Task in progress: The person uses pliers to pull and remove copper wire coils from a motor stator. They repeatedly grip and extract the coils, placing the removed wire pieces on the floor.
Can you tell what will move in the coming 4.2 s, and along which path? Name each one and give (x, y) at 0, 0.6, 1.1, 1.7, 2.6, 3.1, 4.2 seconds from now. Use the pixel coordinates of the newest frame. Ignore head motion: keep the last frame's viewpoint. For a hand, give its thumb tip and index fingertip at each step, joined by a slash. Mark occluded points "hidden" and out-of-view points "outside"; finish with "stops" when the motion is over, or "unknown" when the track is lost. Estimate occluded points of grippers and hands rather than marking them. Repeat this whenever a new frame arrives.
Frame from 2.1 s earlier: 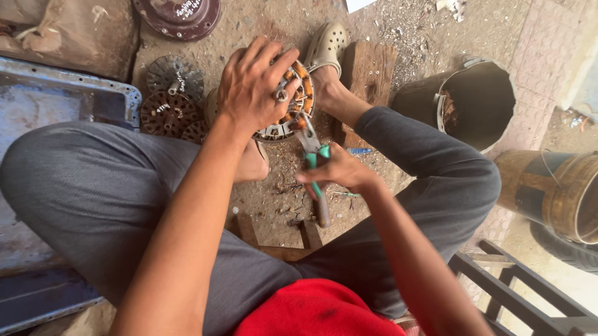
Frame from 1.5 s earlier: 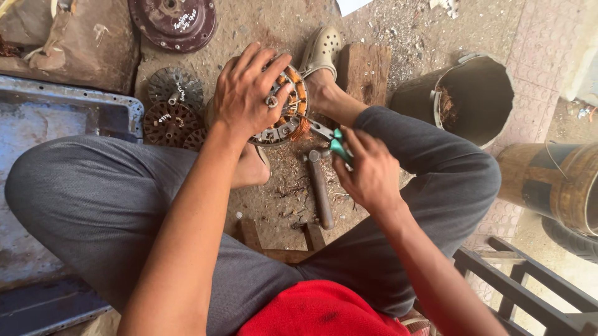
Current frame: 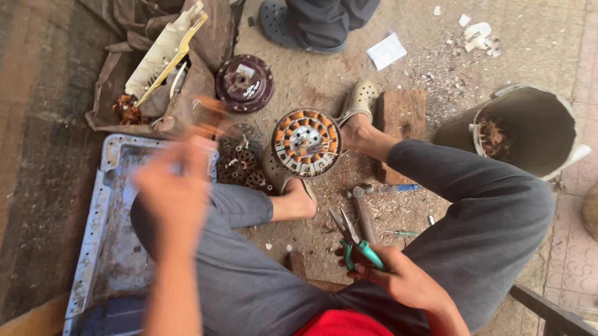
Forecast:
green-handled long-nose pliers: (354, 244) (364, 227) (344, 200) (338, 193) (354, 199) (355, 207) (334, 184)
round motor stator with copper coils: (306, 143) (306, 143) (299, 138) (296, 135) (300, 132) stops
left hand: (198, 149)/(195, 153) (273, 150)/(264, 138) (288, 144)/(288, 133) (288, 137)/(288, 130) (316, 161)/(312, 153) (318, 157)/(310, 153) (302, 138)/(298, 135)
right hand: (362, 274)/(349, 263) (364, 255)/(357, 248) (342, 214)/(339, 210) (346, 200)/(334, 202) (357, 207)/(348, 207) (358, 216)/(346, 216) (341, 187)/(322, 196)

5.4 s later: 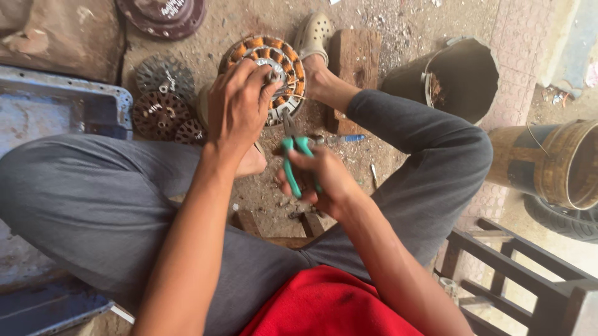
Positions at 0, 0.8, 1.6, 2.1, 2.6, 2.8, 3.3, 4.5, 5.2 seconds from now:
green-handled long-nose pliers: (295, 147) (309, 146) (302, 151) (301, 127) (297, 147) (286, 165) (320, 151) (307, 165) (313, 170)
left hand: (280, 80)/(266, 69) (279, 78)/(255, 34) (281, 74)/(255, 34) (279, 71)/(264, 41) (286, 80)/(263, 36) (286, 76)/(267, 35) (282, 65)/(274, 31) (282, 60)/(271, 33) (288, 68)/(270, 31)
right hand: (292, 151)/(280, 151) (308, 166)/(312, 136) (303, 169)/(297, 151) (306, 114)/(286, 114) (299, 163)/(279, 149) (290, 195)/(276, 160) (312, 181)/(320, 144) (312, 188)/(313, 150) (315, 192)/(308, 170)

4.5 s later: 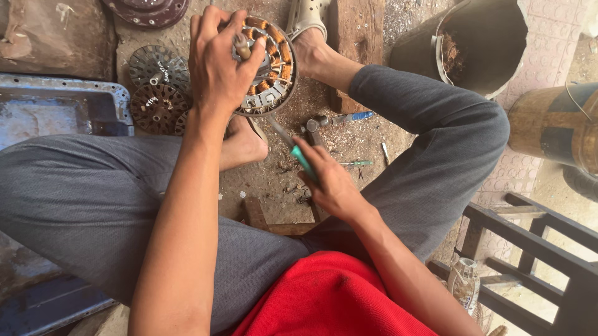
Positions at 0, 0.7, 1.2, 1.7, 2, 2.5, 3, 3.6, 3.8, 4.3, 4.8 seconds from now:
green-handled long-nose pliers: (296, 152) (303, 156) (300, 147) (293, 135) (292, 134) (291, 137) (273, 123) (297, 152) (294, 147) (279, 143) (276, 142)
left hand: (258, 41)/(243, 13) (266, 50)/(242, 12) (265, 45)/(226, 15) (266, 42)/(234, 5) (272, 48)/(234, 8) (273, 47)/(233, 7) (265, 44)/(234, 10) (267, 46)/(232, 6) (278, 59)/(236, 5) (277, 71)/(243, 9) (278, 68)/(244, 14)
right hand: (303, 175)/(301, 135) (306, 179)/(299, 157) (303, 175)/(302, 141) (294, 160)/(296, 147) (291, 158)/(295, 154) (289, 160)/(289, 149) (278, 121)/(270, 137) (299, 185)/(294, 159) (293, 178)/(288, 153) (277, 170)/(284, 138) (273, 167)/(275, 141)

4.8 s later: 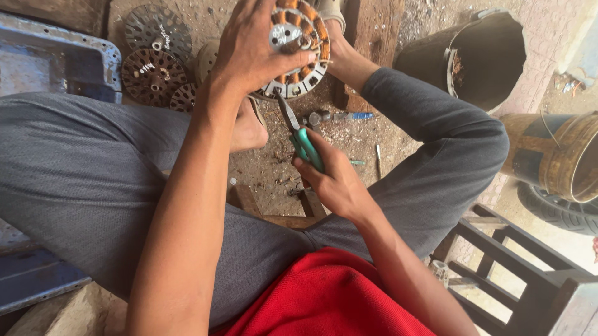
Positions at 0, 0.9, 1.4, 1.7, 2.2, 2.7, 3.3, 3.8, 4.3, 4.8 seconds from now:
green-handled long-nose pliers: (300, 136) (339, 150) (368, 165) (380, 168) (357, 190) (347, 175) (329, 80) (316, 71) (325, 115) (296, 132)
round motor stator with copper coils: (282, 49) (280, 47) (292, 60) (295, 69) (306, 89) (292, 72) (277, 58) (272, 60) (267, 57) (280, 59)
left hand: (309, 58)/outside (297, 54)/outside (241, 55)/outside (304, 86)/(295, 57) (317, 76)/(319, 62) (307, 67)/(307, 49) (298, 62)/(301, 32) (295, 61)/(290, 15) (292, 61)/(285, 13) (299, 61)/(289, 13)
right hand: (295, 163)/(297, 134) (336, 183)/(328, 152) (356, 198)/(346, 163) (364, 194)/(356, 174) (352, 208)/(333, 197) (338, 200)/(331, 185) (326, 98)/(353, 94) (319, 87)/(348, 65) (316, 102)/(309, 111) (288, 132)/(278, 147)

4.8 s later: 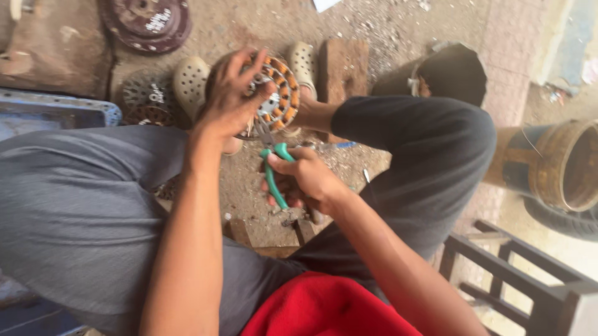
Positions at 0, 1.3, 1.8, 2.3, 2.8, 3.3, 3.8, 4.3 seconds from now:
green-handled long-nose pliers: (275, 157) (301, 160) (302, 166) (299, 161) (301, 163) (301, 155) stops
left hand: (269, 96)/(261, 57) (287, 87)/(262, 54) (280, 83)/(270, 55) (280, 73)/(280, 44) (276, 72)/(280, 43) (268, 65)/(273, 38) (270, 80)/(274, 47) (273, 75)/(278, 41)
right hand: (266, 158)/(260, 172) (319, 185)/(293, 143) (302, 176)/(296, 150) (296, 179)/(294, 147) (300, 175)/(302, 143) (299, 167)/(303, 140) (296, 159)/(305, 150) (298, 158)/(308, 152)

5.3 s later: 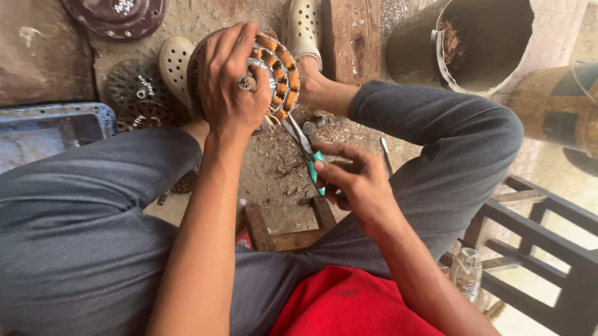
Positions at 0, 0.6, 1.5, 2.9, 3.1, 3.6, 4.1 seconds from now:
green-handled long-nose pliers: (312, 159) (320, 156) (311, 154) (301, 155) (293, 161) (302, 156) (303, 152)
left hand: (253, 60)/(252, 21) (261, 62)/(253, 23) (264, 64)/(261, 21) (258, 102)/(239, 22) (259, 102)/(238, 23) stops
right hand: (322, 165)/(318, 151) (324, 175)/(328, 178) (306, 161)/(312, 145) (305, 143)/(304, 164) (296, 153)/(298, 173) (303, 145)/(312, 166) (309, 131)/(297, 156)

